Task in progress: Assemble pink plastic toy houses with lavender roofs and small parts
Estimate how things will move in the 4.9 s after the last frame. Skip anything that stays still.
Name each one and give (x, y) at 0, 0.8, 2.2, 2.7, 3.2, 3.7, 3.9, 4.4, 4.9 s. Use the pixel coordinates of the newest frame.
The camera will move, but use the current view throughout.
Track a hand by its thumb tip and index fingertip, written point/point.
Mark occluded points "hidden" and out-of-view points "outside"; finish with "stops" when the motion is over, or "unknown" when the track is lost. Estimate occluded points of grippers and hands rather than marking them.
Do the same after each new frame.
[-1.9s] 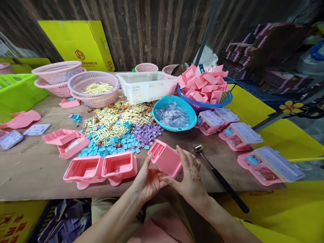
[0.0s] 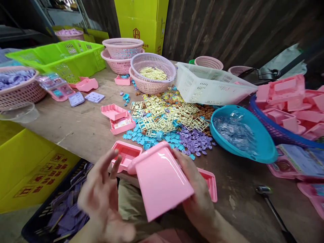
pink toy house body: (162, 179) (163, 180) (163, 174) (164, 174) (163, 173) (169, 175) (177, 177) (175, 174) (154, 171)
left hand: (131, 193)/(118, 161) (160, 205)/(167, 183) (164, 175)/(156, 156) (167, 176)/(156, 158) (162, 177)/(155, 152) (172, 177)/(163, 150) (170, 174)/(160, 154) (135, 173)/(138, 164) (135, 169)/(139, 155)
right hand: (176, 176)/(173, 150) (198, 181)/(190, 162) (169, 179)/(167, 156) (174, 180)/(167, 157) (167, 176)/(169, 156) unknown

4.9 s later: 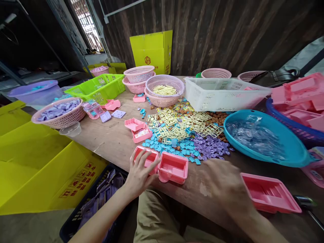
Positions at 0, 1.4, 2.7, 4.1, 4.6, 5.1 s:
pink toy house body: (268, 194) (204, 177) (210, 166) hidden hidden hidden
pink ribbed house half shell: (135, 124) (185, 135) (187, 152) (172, 172) (164, 174) (170, 173)
pink house half shell with ledge: hidden hidden outside (196, 181) (197, 188) (194, 184)
left hand: (156, 172)/(159, 159) (176, 142)/(179, 149) (176, 139)/(185, 139) (161, 194)/(174, 144) (148, 183)/(156, 143) (175, 209)/(159, 143)
right hand: (203, 174)/(201, 167) (211, 170)/(212, 151) outside (192, 204)/(200, 148) (190, 212)/(196, 147) (188, 206)/(196, 144)

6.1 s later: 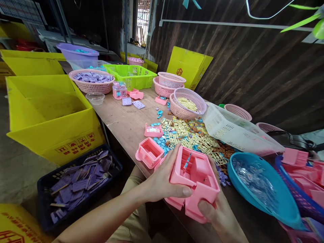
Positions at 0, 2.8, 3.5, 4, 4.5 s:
pink ribbed house half shell: (182, 172) hidden (174, 175) (175, 186) hidden
pink house half shell with ledge: (204, 188) hidden hidden (193, 194) (199, 197)

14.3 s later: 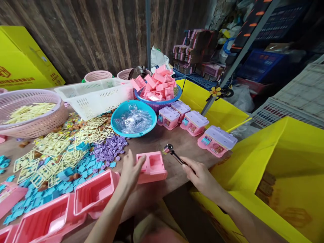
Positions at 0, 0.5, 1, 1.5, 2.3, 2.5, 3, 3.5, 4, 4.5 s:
pink ribbed house half shell: (150, 161) (153, 158) (154, 158) (154, 159) (146, 165) (147, 164) (146, 165) (126, 160) (128, 161) (140, 162)
pink house half shell with ledge: (153, 173) (156, 170) (157, 171) (157, 172) (152, 174) (152, 173) (153, 178) (138, 173) (139, 171) (144, 176)
small black-handled hammer: (183, 163) (183, 157) (178, 166) (181, 175) (171, 171) (166, 171) (175, 155) (174, 153) (165, 176) (165, 176)
left hand: (147, 157)/(137, 148) (148, 162)/(143, 147) (147, 162)/(142, 147) (148, 164)/(145, 145) (146, 186)/(141, 149) (149, 185)/(141, 151) (148, 185)/(137, 151) (121, 175)/(126, 155) (121, 164)/(139, 163) (82, 212)/(90, 190)
right hand: (183, 163)/(174, 160) (182, 160)/(173, 150) (181, 166)/(171, 159) (185, 177)/(173, 167) (174, 171)/(164, 161) (174, 172)/(162, 162) (175, 156)/(168, 147) (169, 154)/(166, 141) (130, 177)/(131, 145) (150, 174)/(147, 151)

